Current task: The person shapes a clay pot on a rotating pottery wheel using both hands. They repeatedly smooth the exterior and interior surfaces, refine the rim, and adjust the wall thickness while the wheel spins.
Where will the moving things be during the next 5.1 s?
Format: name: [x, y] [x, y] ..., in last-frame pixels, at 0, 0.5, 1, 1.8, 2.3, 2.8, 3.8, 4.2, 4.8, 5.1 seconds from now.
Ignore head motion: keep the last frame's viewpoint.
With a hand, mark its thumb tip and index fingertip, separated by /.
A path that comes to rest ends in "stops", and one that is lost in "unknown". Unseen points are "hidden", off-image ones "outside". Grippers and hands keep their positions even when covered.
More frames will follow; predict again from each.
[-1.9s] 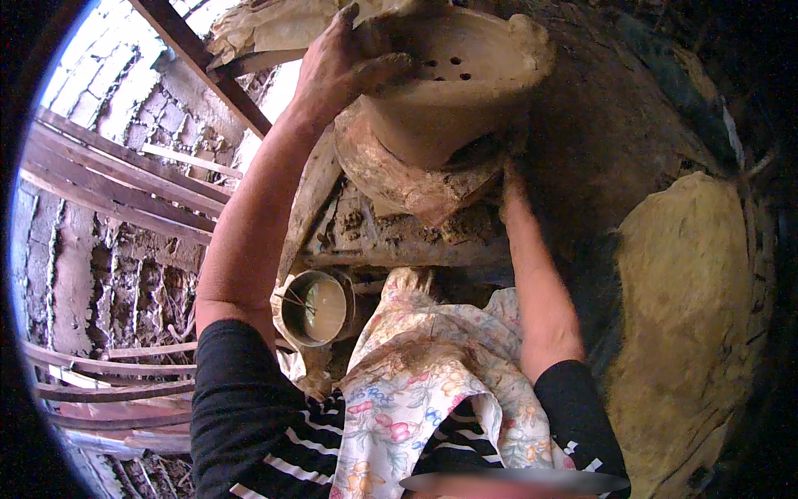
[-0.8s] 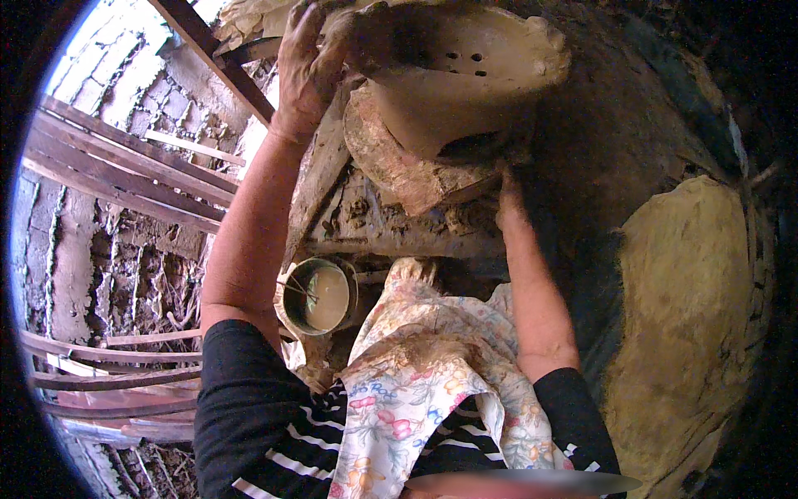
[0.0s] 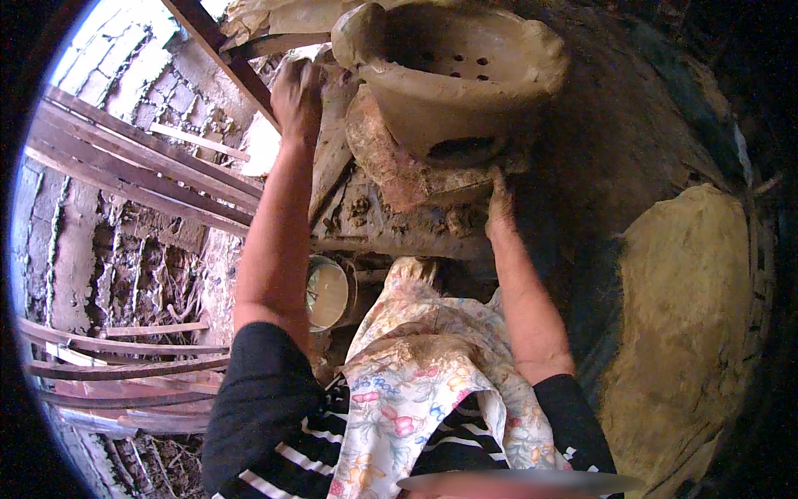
clay stove pot: [451, 77] [462, 74] [459, 63] [467, 64] [463, 64] [462, 65] [459, 67] [464, 69] [464, 66] [471, 78]
left hand: [313, 65]/[310, 62] [342, 318]/[338, 308] [328, 225]/[307, 192] [465, 33]/[433, 2] [445, 50]/[415, 26] [459, 61]/[408, 38] [462, 54]/[410, 40] [444, 21]/[455, 13] outside [420, 9]/[399, 9]
right hand: [496, 168]/[497, 167] [511, 158]/[503, 165] [502, 154]/[493, 159] [510, 151]/[502, 158] [503, 154]/[499, 159] [504, 155]/[497, 158] [505, 157]/[492, 163] [504, 155]/[495, 159] [489, 163]/[485, 168] [490, 171]/[480, 173]

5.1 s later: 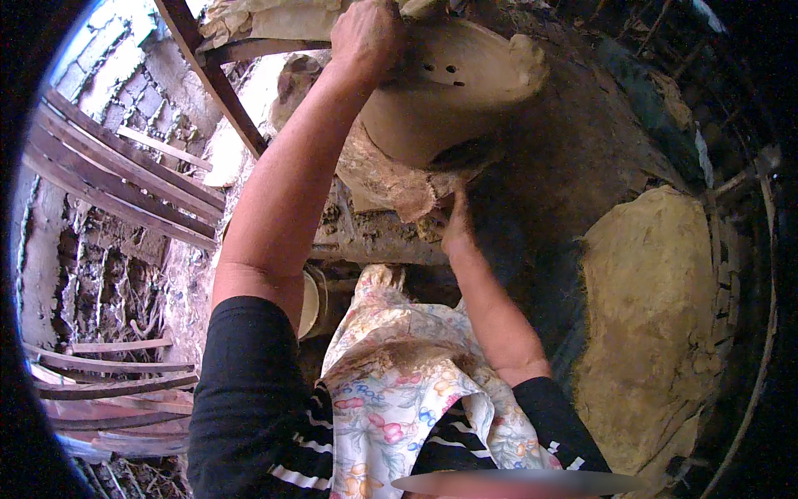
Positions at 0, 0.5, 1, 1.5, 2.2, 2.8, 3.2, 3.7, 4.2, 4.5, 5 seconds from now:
clay stove pot: [446, 87] [442, 89] [434, 92] [428, 91] [421, 93] [421, 80] [400, 78] [402, 87] [401, 84] [398, 82] [393, 83]
clay-covered pottery wheel: [409, 185] [407, 181] [409, 183] [406, 185] [415, 191] [418, 190] [427, 187] [399, 182] stops
left hand: [409, 18]/[388, 17] [365, 4]/[369, 18] [314, 290]/[308, 292] [308, 315]/[306, 311] [422, 120]/[377, 63] [467, 127]/[442, 88] [447, 108]/[439, 87] [380, 10]/outside [353, 64]/[368, 37] [323, 34]/outside [326, 32]/[317, 29]
right hand: [462, 178]/[451, 180] [476, 172]/[466, 176] [470, 175]/[469, 178] [473, 170]/[468, 171] [472, 169]/[467, 172] [461, 172]/[460, 175] stops

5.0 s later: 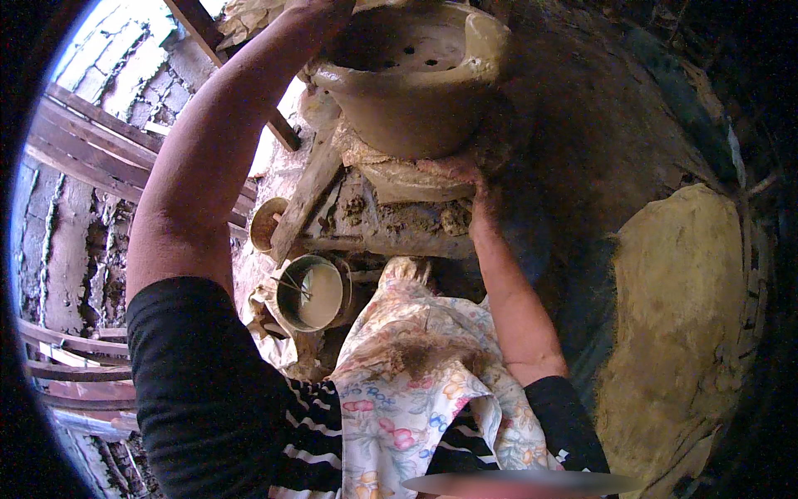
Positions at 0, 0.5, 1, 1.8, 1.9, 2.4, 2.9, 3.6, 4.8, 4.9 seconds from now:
clay stove pot: [411, 75] [415, 74] [421, 75] [415, 75] [414, 75] [432, 82] [433, 71] [424, 78] stops
clay-covered pottery wheel: [418, 172] [419, 174] [425, 174] [421, 174] [421, 174] [425, 172] [431, 172] stops
left hand: [339, 26]/[331, 24] [338, 29]/outside [346, 38]/outside [318, 9]/[308, 3] [311, 7]/[304, 1] [315, 199]/[310, 199] [319, 94]/[288, 56] [386, 77]/[341, 37] [383, 46]/[370, 25] [384, 40]/[379, 25]
right hand: [474, 172]/[485, 170] [474, 169]/[486, 165] [498, 159]/[497, 161] [477, 173]/[491, 177] [476, 171]/[492, 172] [492, 158]/[489, 163] [496, 153]/[494, 152] [499, 156]/[503, 157] [484, 165]/[500, 167] [485, 165]/[500, 165]

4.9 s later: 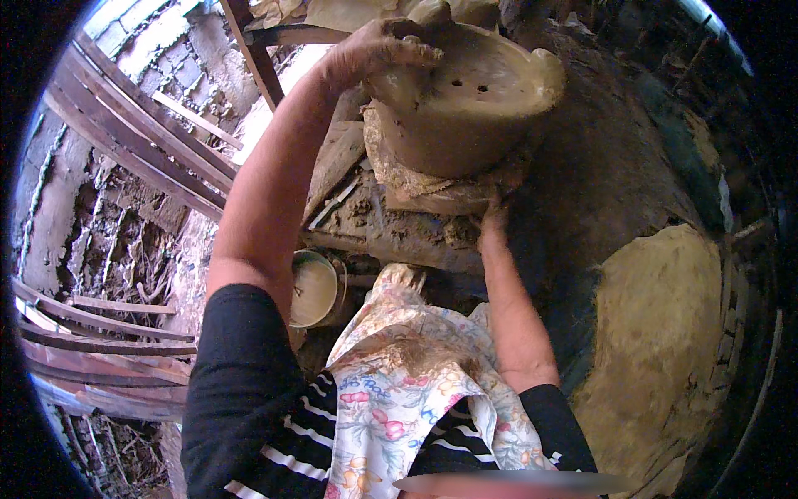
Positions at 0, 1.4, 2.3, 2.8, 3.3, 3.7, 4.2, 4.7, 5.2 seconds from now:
clay stove pot: [461, 97] [457, 93] [454, 97] [443, 76] [467, 107] [468, 105] [456, 107] [476, 107] [486, 101]
clay-covered pottery wheel: [443, 188] [439, 186] [440, 186] [448, 184] [439, 187] [450, 192] [422, 180] [433, 184] [437, 183]
flat wooden paddle: [334, 160] [334, 160] [334, 160] [334, 160] [334, 160] [334, 160] [334, 160] [334, 160] [309, 176]
left hand: [436, 56]/[429, 40] [369, 44]/[368, 38] [393, 123]/[405, 70] [480, 121]/[468, 86] [371, 109]/[384, 59] [412, 151]/[404, 135] [469, 240]/[472, 224] [326, 230]/[317, 214] [320, 206]/[308, 187]
right hand: [491, 186]/[503, 188] [477, 189]/[483, 191] [482, 188]/[481, 190] [487, 175]/[485, 173] [494, 183]/[486, 184] [502, 179]/[493, 182] [480, 188]/[473, 191] [503, 180]/[499, 181] [518, 183]/[509, 182]

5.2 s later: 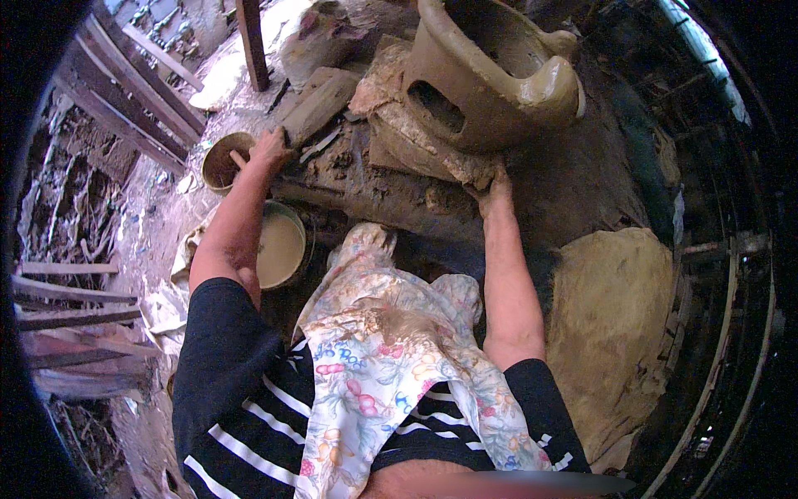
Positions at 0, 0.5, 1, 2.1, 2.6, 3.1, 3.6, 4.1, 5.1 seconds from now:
clay-covered pottery wheel: [418, 143] [421, 143] [422, 139] [428, 145] [422, 134] [423, 140] [415, 134] [438, 146] [430, 145]
flat wooden paddle: [305, 115] [295, 115] [352, 97] [381, 111] [248, 198] [251, 269] [236, 259] [399, 57] [395, 62]
left hand: [291, 153]/[280, 131] [273, 158]/[263, 134] [374, 115]/[366, 104] [380, 122]/[402, 109] [229, 268]/[225, 219] [237, 281]/[241, 260] [242, 320]/[225, 282] [422, 126]/[384, 80] [408, 106]/[388, 67]
right hand: [498, 156]/[486, 155] [499, 162]/[485, 158] [496, 155]/[480, 151] [484, 153]/[472, 150] [488, 144]/[478, 138] [485, 142]/[480, 139] [489, 152]/[485, 154] stops

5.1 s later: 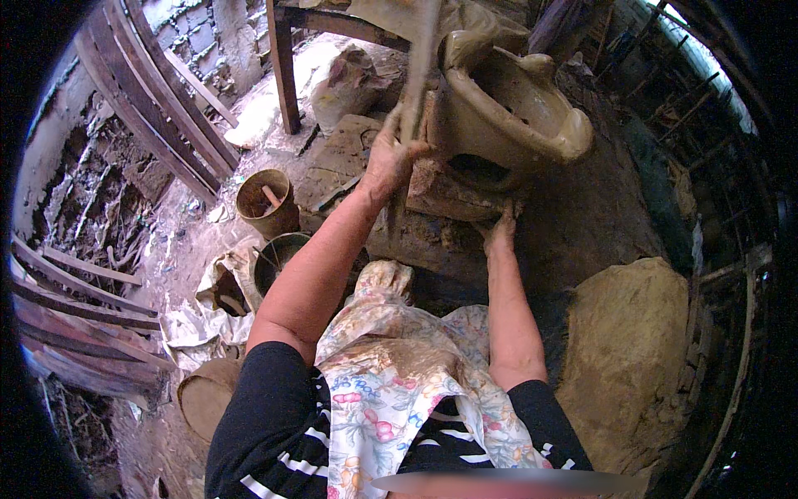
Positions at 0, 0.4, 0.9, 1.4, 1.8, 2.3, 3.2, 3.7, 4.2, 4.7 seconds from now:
clay-covered pottery wheel: [451, 190] [434, 183] [434, 181] [433, 183] [431, 184] [432, 183] [424, 180] [427, 181] [426, 181] [439, 177]
flat wooden paddle: [411, 106] [383, 77] [394, 36] [404, 35] [397, 29] [405, 34] outside [440, 11] outside [343, 98]
left hand: [425, 148]/[407, 112] [386, 123]/[373, 70] [318, 53]/[359, 14] [324, 50]/[373, 19] [323, 53]/[369, 16] [329, 41]/[381, 13] outside outside [327, 12]/outside [351, 106]/[344, 102]
right hand: [509, 199]/[504, 198] [508, 199]/[503, 197] [507, 197]/[506, 199] [505, 198]/[501, 198] [506, 199]/[502, 198] [505, 199]/[502, 199] [500, 196]/[501, 198] [499, 196]/[504, 197] [505, 191]/[499, 188] [498, 194]/[487, 192]

